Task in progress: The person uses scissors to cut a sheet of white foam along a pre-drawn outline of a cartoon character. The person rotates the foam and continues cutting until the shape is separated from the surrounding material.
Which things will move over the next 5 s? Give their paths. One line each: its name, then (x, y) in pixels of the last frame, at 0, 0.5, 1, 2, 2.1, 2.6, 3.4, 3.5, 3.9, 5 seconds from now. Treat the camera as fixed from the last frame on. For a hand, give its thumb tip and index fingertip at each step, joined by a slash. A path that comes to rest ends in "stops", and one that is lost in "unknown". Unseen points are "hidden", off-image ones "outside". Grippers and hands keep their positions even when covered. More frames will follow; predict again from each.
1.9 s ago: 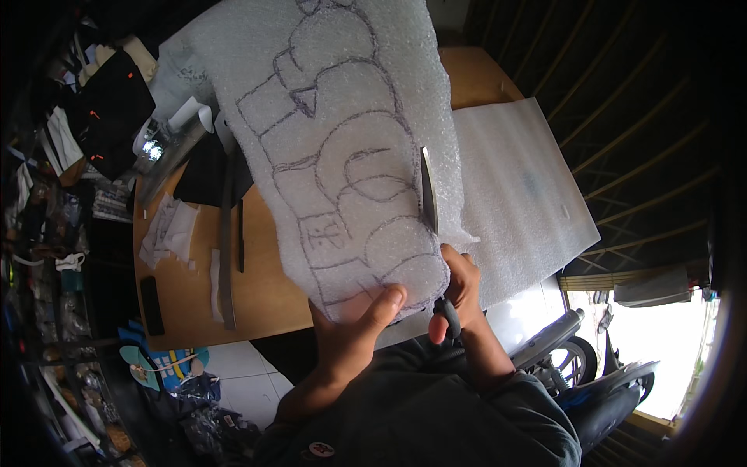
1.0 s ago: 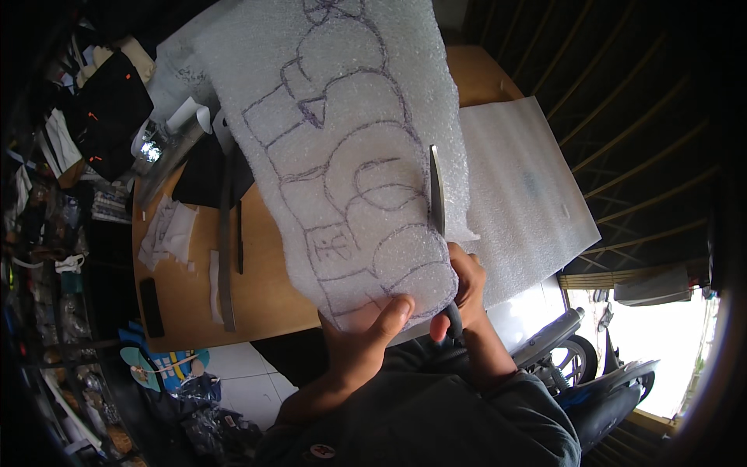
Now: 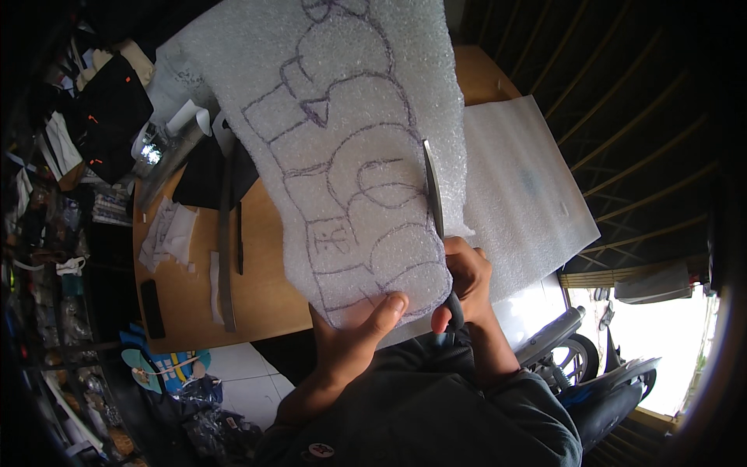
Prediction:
white foam sheet with purple drawing: (351, 139) (354, 144) (320, 183) (303, 227) (303, 227) (300, 215) (302, 221) (302, 221) (301, 221) (312, 227)
large black-handled scissors: (441, 237) (444, 235) (422, 243) (403, 269) (403, 269) (400, 247) (407, 254) (407, 253) (407, 255) (414, 255)
left hand: (398, 299)/(354, 248) (408, 301)/(364, 250) (303, 303)/(296, 233) (335, 295)/(316, 245) (334, 294)/(317, 244) (339, 285)/(314, 234) (340, 291)/(320, 238) (339, 291)/(317, 237) (336, 293)/(310, 231) (339, 297)/(319, 235)
right hand: (429, 338)/(426, 251) (434, 344)/(426, 249) (427, 340)/(414, 261) (414, 359)/(393, 284) (412, 358)/(393, 283) (400, 338)/(397, 271) (411, 336)/(403, 270) (411, 340)/(403, 269) (416, 340)/(408, 267) (430, 344)/(417, 270)

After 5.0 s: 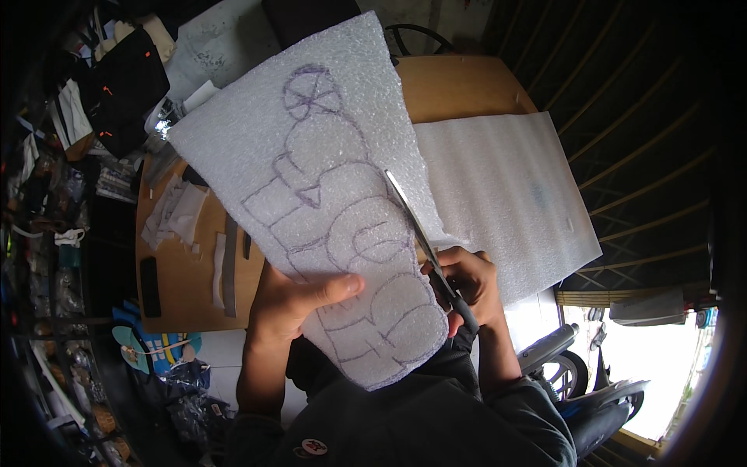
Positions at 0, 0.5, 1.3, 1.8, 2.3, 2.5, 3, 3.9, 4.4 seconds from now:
white foam sheet with purple drawing: (335, 214) (342, 213) (349, 213) (353, 217) (358, 221) (365, 221) (369, 222) (369, 231) (371, 229)
large black-handled scissors: (430, 252) (435, 251) (437, 247) (438, 247) (440, 247) (442, 243) stops
left hand: (358, 286)/(338, 224) (366, 284)/(342, 220) (375, 287)/(349, 221) (373, 290)/(351, 223) (377, 294)/(353, 226) (384, 293)/(363, 227) (388, 296)/(365, 233) stops
right hand: (438, 341)/(430, 268) (446, 340)/(435, 265) (444, 335)/(438, 263) (449, 336)/(439, 262) (445, 335)/(436, 259) (454, 342)/(433, 257) (436, 329)/(432, 253) (454, 337)/(441, 259) (453, 332)/(441, 256)

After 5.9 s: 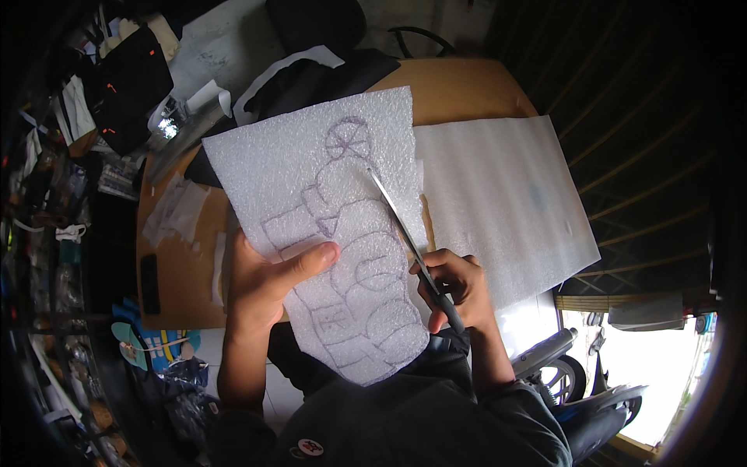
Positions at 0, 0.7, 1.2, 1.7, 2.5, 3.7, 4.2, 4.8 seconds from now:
white foam sheet with purple drawing: (337, 243) (335, 259) (337, 263) (352, 262) (378, 258) (369, 265) (363, 266) (361, 275)
large black-handled scissors: (417, 256) (423, 267) (425, 270) (425, 260) (437, 247) (434, 247) (433, 244) (439, 249)
left hand: (330, 254)/(314, 205) (325, 269)/(305, 193) (329, 265)/(308, 193) (344, 263)/(325, 201) (365, 264)/(354, 215) (361, 269)/(351, 227) (359, 270)/(348, 221) (358, 276)/(343, 212)
right hand: (419, 335)/(420, 269) (429, 347)/(424, 278) (433, 350)/(425, 279) (433, 350)/(419, 274) (433, 346)/(421, 266) (430, 340)/(429, 261) (433, 338)/(430, 259) (440, 337)/(437, 262)

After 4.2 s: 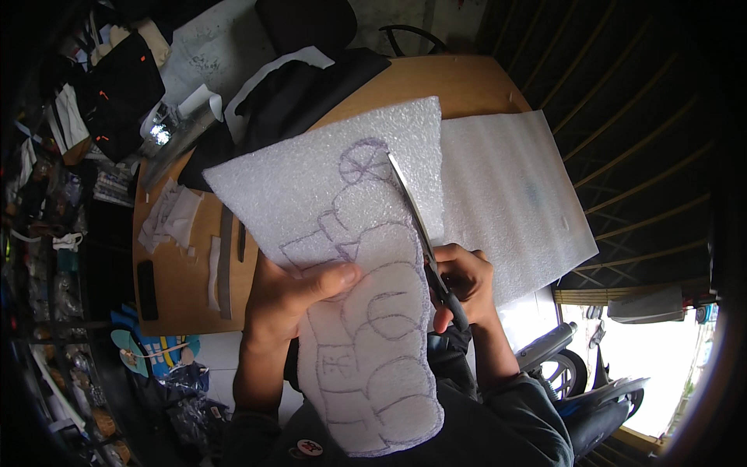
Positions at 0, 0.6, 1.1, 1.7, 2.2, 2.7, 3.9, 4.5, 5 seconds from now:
white foam sheet with purple drawing: (356, 269) (354, 278) (348, 283) (355, 283) (372, 281) (358, 262) (387, 313) (384, 318) (383, 323)
left hand: (351, 273)/(340, 224) (350, 279)/(335, 214) (344, 283)/(336, 219) (353, 283)/(342, 219) (368, 286)/(355, 227) (274, 203)/(254, 140) (347, 208)/(329, 219) (350, 218)/(333, 224) (359, 220)/(343, 223)
right hand: (429, 339)/(424, 259) (436, 337)/(431, 262) (455, 335)/(437, 263) (448, 335)/(438, 261) (449, 341)/(426, 261) (433, 334)/(414, 263) (407, 316)/(399, 268) (413, 311)/(409, 264) (417, 313)/(411, 262)

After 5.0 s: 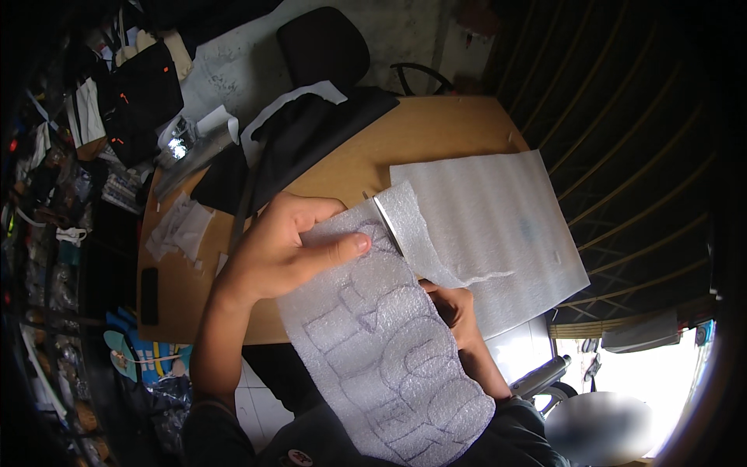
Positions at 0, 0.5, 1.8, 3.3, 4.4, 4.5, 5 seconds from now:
white foam sheet with purple drawing: (379, 336) (360, 337) (361, 293) (282, 312) (267, 285) stops
large black-handled scissors: (414, 273) (409, 282) (412, 259) (414, 291) stops
left hand: (364, 246)/(350, 248) (364, 251)/(354, 249) (329, 196)/(325, 179) (296, 289)/(296, 222) (289, 269)/(290, 195) (289, 270)/(291, 195) (287, 275)/(288, 202)
right hand: (411, 335)/(407, 290) (412, 348)/(409, 290) (404, 327)/(397, 269) (405, 371)/(402, 306) (419, 369)/(413, 304) (420, 367)/(415, 306) (423, 364)/(421, 312)

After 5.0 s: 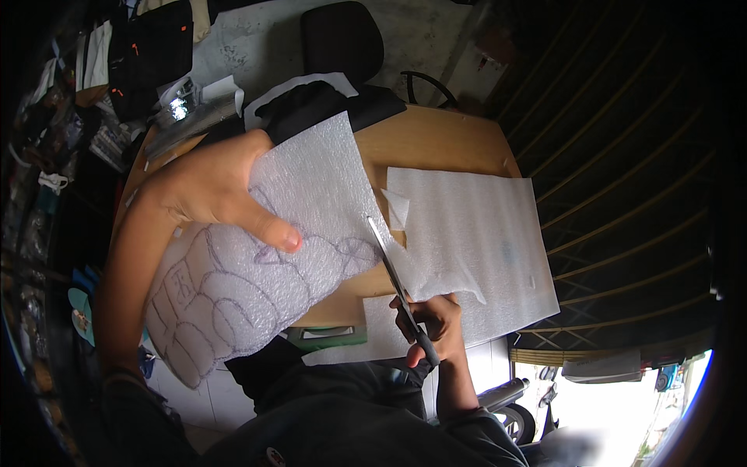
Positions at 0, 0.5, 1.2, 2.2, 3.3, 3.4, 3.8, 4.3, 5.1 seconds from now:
white foam sheet with purple drawing: (259, 260) (253, 251) (279, 204) (266, 182) (275, 162) (275, 163) (289, 146) (298, 139) (311, 108)
large black-handled scissors: (400, 293) (398, 288) (370, 275) (379, 285) (385, 282) (385, 282) (388, 282) (386, 284) (385, 274)
left hand: (292, 251)/(298, 180) (293, 247)/(279, 169) (344, 239)/(349, 250) (347, 236)/(350, 229) (352, 239)/(355, 229) (353, 237)/(355, 227) (350, 239)/(349, 212) (345, 245)/(343, 228) (356, 219)/(354, 222)
right hand: (401, 363)/(401, 312) (403, 359)/(399, 302) (363, 333)/(362, 289) (379, 355)/(373, 298) (389, 352)/(383, 299) (388, 351)/(383, 298) (393, 350)/(387, 297) (391, 354)/(386, 300) (368, 347)/(375, 289)

